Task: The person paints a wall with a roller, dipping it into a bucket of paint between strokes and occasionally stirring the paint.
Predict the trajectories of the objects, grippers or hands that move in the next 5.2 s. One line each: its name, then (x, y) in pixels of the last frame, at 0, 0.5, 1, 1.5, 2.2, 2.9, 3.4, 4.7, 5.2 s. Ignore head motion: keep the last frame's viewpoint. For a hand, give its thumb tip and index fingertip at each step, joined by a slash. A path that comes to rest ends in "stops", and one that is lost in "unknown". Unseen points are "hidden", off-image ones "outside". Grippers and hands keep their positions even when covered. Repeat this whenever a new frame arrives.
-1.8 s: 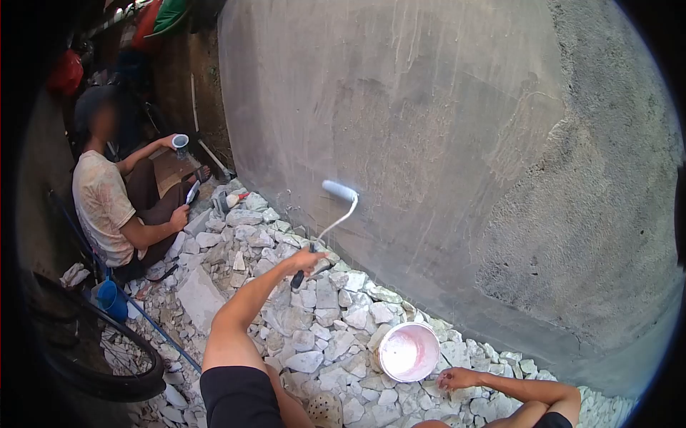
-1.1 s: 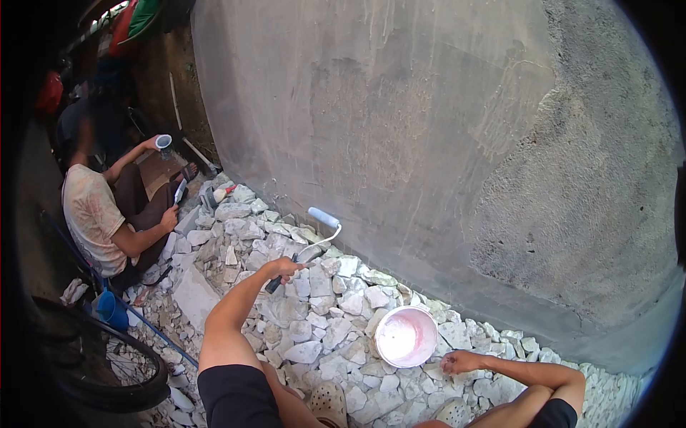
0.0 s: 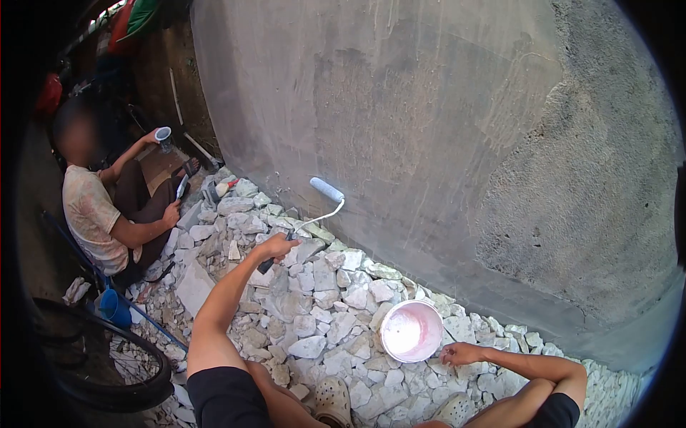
small paint roller with black handle: (327, 189) (349, 227) (346, 193) (348, 211) (360, 227) (375, 222) (375, 218) (366, 226) (367, 244)
left hand: (302, 243)/(288, 248) (330, 270)/(319, 277) (325, 255)/(317, 266) (330, 265)/(319, 274) (337, 277)/(327, 287) (359, 279)/(349, 292) (357, 276)/(345, 288) (351, 279)/(336, 290) (347, 284)/(332, 292)

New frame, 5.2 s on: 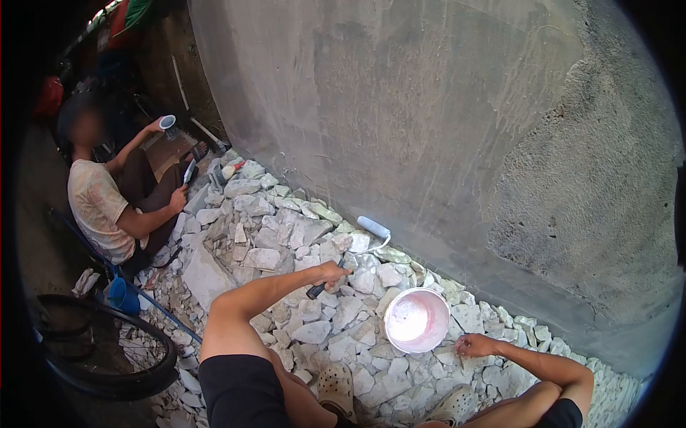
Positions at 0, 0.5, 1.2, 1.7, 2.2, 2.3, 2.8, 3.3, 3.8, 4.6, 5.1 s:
small paint roller with black handle: (374, 227) (374, 224) (436, 210) (418, 238) (416, 248) (417, 248) (421, 235) (428, 232) (440, 240) (439, 256) (460, 272)
left hand: (353, 269)/(337, 277) (356, 272)/(344, 284) (395, 266)/(378, 276) (387, 291)/(375, 299) (395, 297)/(393, 306) (397, 294)/(396, 302) (408, 285)/(402, 292) (444, 293)/(435, 310) (422, 270)/(400, 280) (401, 305)/(406, 292) (402, 306)/(406, 291)
right hand: (458, 350)/(455, 351) (459, 348)/(457, 348) (462, 349)/(458, 349) (463, 348)/(461, 347) (461, 348)/(459, 348) (462, 348)/(459, 347) (470, 326)/(469, 325) (429, 326)/(414, 341) (433, 293)/(425, 298) (436, 283)/(432, 294) (459, 281)/(461, 290)

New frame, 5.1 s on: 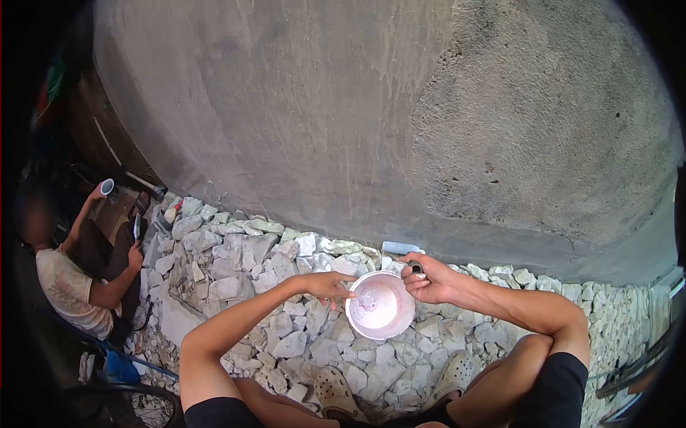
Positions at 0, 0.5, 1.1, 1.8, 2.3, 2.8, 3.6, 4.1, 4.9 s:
small paint roller with black handle: (401, 248) (402, 238) (402, 218) (402, 226) (385, 246) (382, 241) (369, 226) (366, 225) (347, 223)
small pinkish-white paint bucket: (379, 306) (379, 306) (379, 306) (378, 307) (350, 320) (342, 327) (339, 328) stops
left hand: (356, 297)/(359, 281) (355, 296)/(358, 280) (354, 298)/(358, 282) (356, 297)/(361, 281) (319, 310)/(330, 294) (316, 316)/(323, 300) (313, 319)/(316, 304) stops
right hand: (402, 258)/(408, 266) (399, 257)/(403, 264) (411, 261)/(412, 268) (397, 262)/(401, 269) (380, 270)/(387, 274) (374, 264)/(383, 270) (354, 270)/(359, 280) (337, 262)/(342, 274) (316, 247)/(319, 262)

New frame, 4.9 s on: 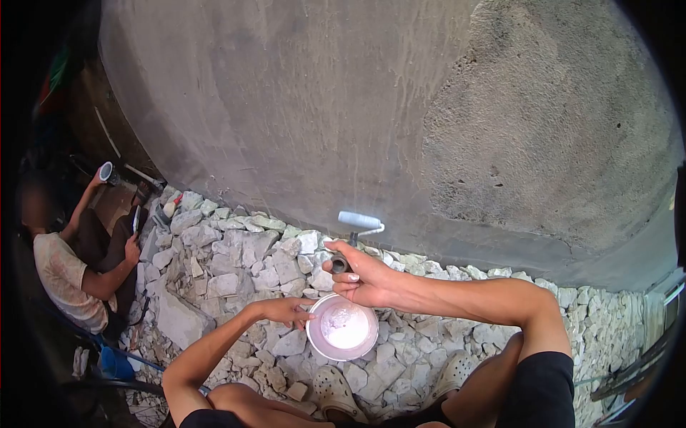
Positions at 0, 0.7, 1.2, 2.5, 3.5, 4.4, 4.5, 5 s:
small paint roller with black handle: (359, 220) (366, 238) (382, 179) (471, 173) (462, 218) (473, 252) (473, 251) (477, 245)
right hand: (327, 243)/(330, 259) (328, 241)/(330, 255) (350, 274)/(350, 300) (448, 280)/(454, 293) (469, 304)/(472, 312) (478, 317)/(473, 327) (478, 312)/(473, 323) (486, 306)/(488, 316)

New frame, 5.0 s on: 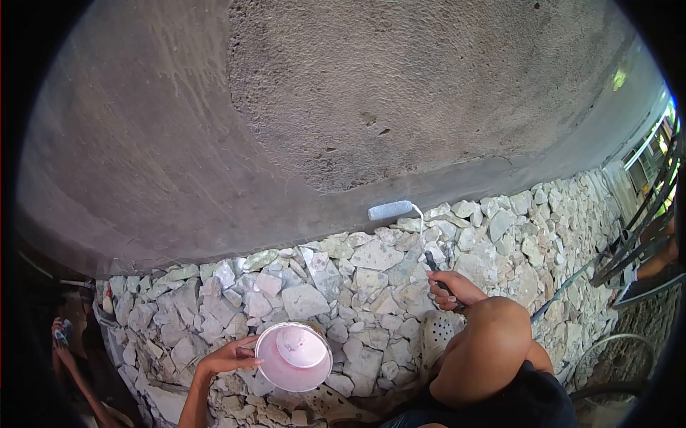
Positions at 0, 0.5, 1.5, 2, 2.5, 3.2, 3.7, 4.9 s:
small paint roller with black handle: (390, 210) (394, 205) (382, 212) (381, 208) (374, 220) (410, 213) (408, 219) (437, 207)
right hand: (430, 275)/(437, 285) (439, 269)/(445, 279) (427, 267)/(434, 278) (432, 265)/(440, 276) (417, 269)/(424, 280) (450, 251)/(455, 261) (441, 250)/(445, 261) (476, 243)/(477, 253)

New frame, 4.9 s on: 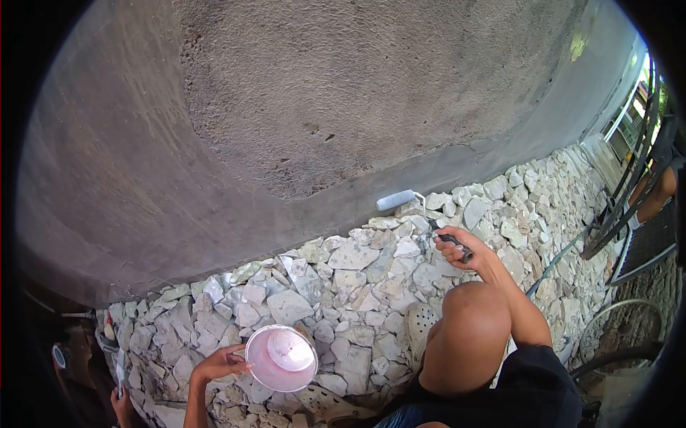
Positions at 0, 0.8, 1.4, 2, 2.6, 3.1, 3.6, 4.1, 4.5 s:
small paint roller with black handle: (396, 200) (392, 205) (382, 203) (412, 178) (414, 171) (403, 205) (418, 162) (440, 166) (433, 189)
right hand: (439, 229)/(441, 239) (424, 231)/(429, 238) (424, 235)/(427, 243) (469, 218)/(470, 228) (474, 209)/(475, 218) (441, 217)/(443, 222) (493, 204)/(490, 213) (496, 203)/(497, 212) (468, 210)/(472, 215)

